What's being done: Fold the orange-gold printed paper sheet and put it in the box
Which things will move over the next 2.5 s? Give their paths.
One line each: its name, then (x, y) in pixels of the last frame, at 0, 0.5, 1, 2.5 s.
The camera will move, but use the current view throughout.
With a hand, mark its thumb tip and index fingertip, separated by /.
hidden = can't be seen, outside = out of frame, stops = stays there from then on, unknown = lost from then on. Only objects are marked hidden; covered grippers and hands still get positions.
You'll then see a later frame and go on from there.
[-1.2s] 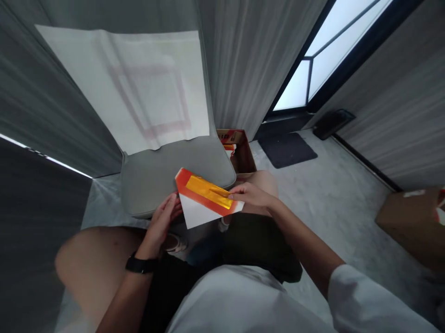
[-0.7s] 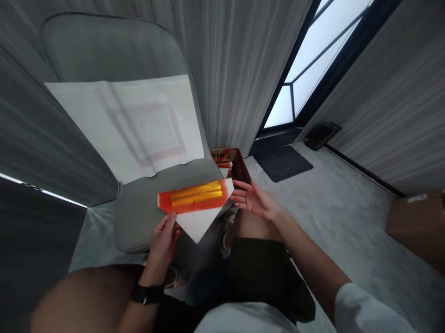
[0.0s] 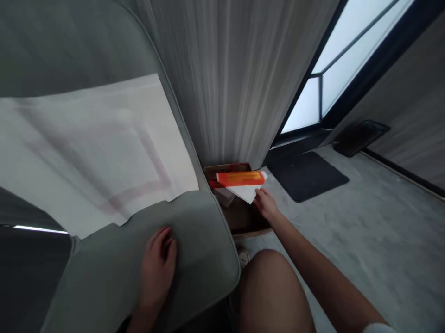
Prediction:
folded orange-gold printed paper: (242, 183) (225, 188) (225, 186) hidden
white paper sheet with faint square print: (97, 155) (97, 155) (97, 155) (128, 168)
right hand: (253, 190)/(256, 190) (233, 193)/(234, 193) (233, 190)/(234, 193) (183, 162)/(196, 165)

